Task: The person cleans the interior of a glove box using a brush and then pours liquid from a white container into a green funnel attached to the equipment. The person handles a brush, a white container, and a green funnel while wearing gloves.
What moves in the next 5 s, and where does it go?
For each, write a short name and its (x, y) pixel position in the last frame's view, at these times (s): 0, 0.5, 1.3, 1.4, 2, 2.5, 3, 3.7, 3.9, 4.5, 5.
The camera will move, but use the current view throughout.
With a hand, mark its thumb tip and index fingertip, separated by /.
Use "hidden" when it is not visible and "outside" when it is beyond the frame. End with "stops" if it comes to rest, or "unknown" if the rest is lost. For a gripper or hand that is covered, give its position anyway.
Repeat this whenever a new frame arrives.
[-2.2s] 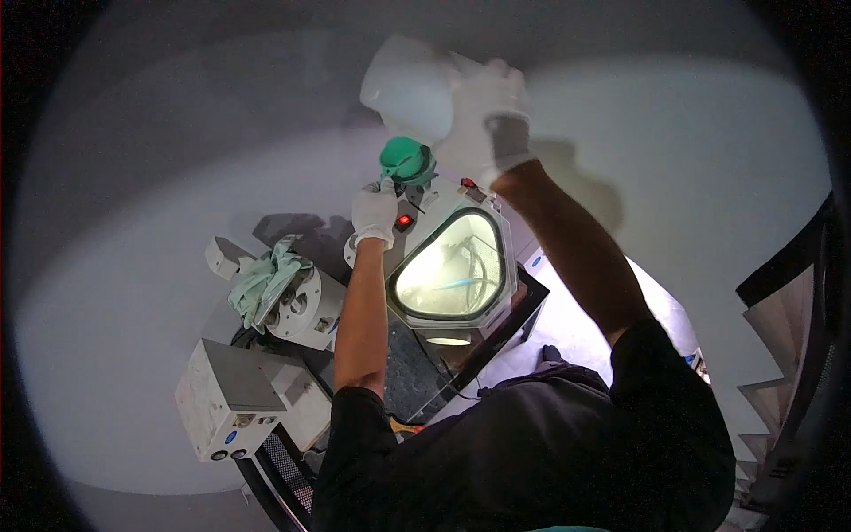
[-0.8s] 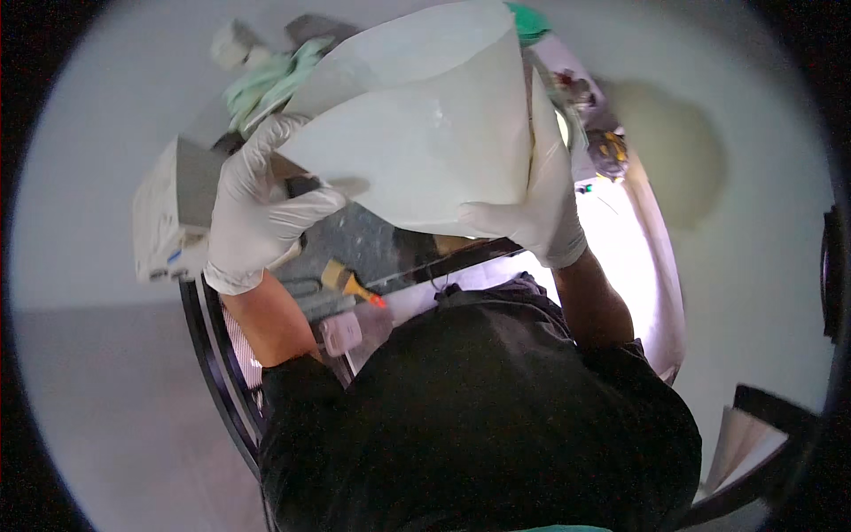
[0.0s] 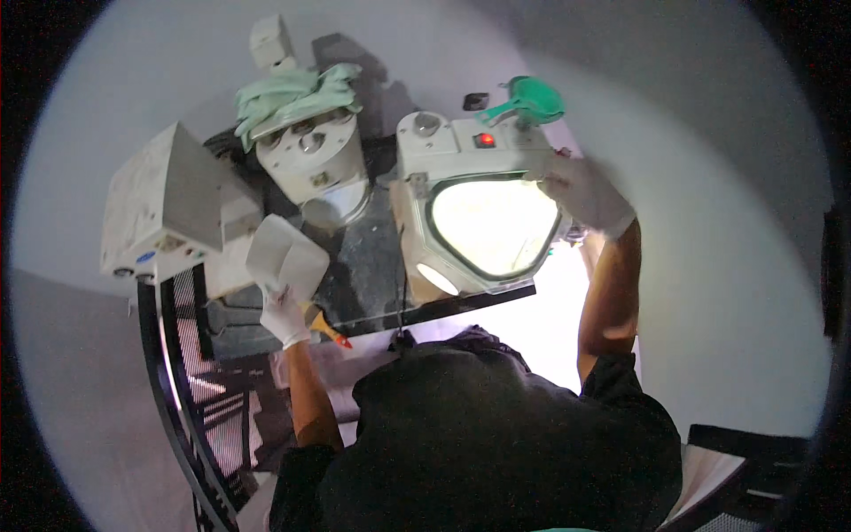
green funnel: (533, 100) (525, 95) (535, 92) (540, 93) (325, 171) (286, 252) (295, 248) stops
round metal cap: (311, 141) (311, 141) (311, 141) (311, 141) (311, 141) (311, 141) (311, 141) (311, 141) (314, 140) (340, 148) (545, 116)
left hand: (287, 289)/(274, 278) (295, 292)/(268, 277) (299, 309)/(281, 300) (301, 309)/(283, 301) (315, 326)/(306, 320) (327, 360)/(322, 355) (354, 331)/(351, 341) (342, 330)/(345, 342) (344, 327)/(344, 339) (339, 341)/(333, 342) (336, 328)/(336, 332)
right hand: (539, 187)/(529, 176) (528, 121)/(520, 71) (536, 117)/(534, 69) (537, 117)/(537, 71) (324, 201)/(318, 135) (287, 268)/(272, 222) (370, 325)/(366, 322) (365, 163)/(365, 159) (314, 146)/(320, 135) (341, 142)/(333, 138) (544, 125)/(538, 110)

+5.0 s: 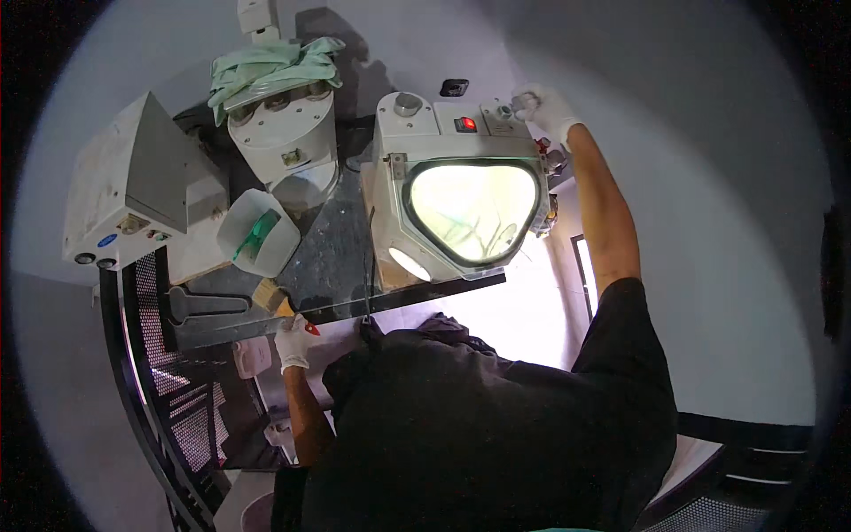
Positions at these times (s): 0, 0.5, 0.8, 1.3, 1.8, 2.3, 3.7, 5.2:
orange-handled paintbrush: (282, 305) (282, 305) (282, 305) (282, 305) (282, 305) (282, 305) (277, 306) (317, 311)
round metal cap: (524, 104) (504, 108) (503, 102) hidden hidden hidden hidden hidden
left hand: (300, 317)/(301, 321) (298, 330)/(297, 330) (299, 331)/(298, 333) (300, 327)/(305, 333) (294, 332)/(297, 335) (298, 333)/(296, 334) (308, 310)/(301, 329) (328, 341)/(336, 350)
right hand: (522, 112)/(517, 98) (509, 116)/(496, 104) (496, 108)/(507, 104) (489, 110)/(494, 98) (484, 100)/(495, 99) (489, 99)/(501, 99) (498, 93)/(519, 95) (464, 116)/(463, 103)

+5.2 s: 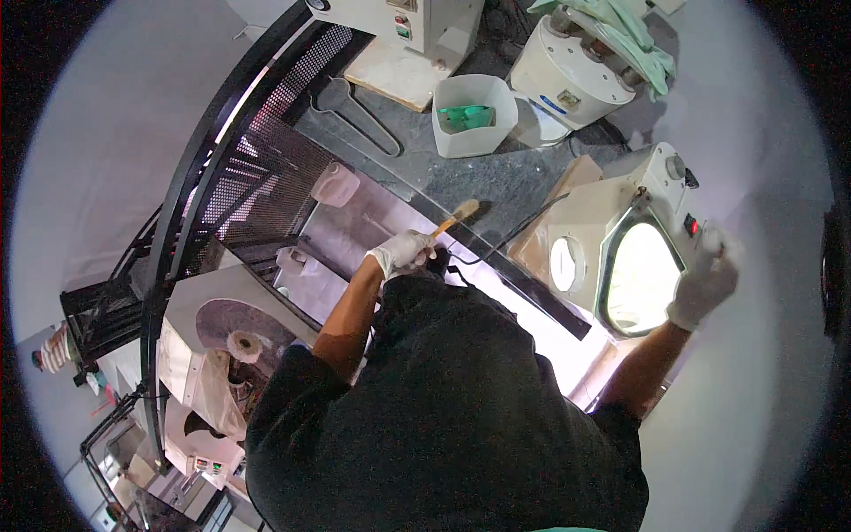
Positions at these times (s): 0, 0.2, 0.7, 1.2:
orange-handled paintbrush: (455, 217) (398, 203) (429, 206) (328, 145)
left hand: (432, 244)/(429, 256) (379, 215)/(381, 225) (393, 203)/(393, 201) (315, 145)/(304, 150)
right hand: (713, 230)/(717, 220) (664, 231)/(664, 220) (656, 254)/(658, 245) (669, 297)/(668, 286)

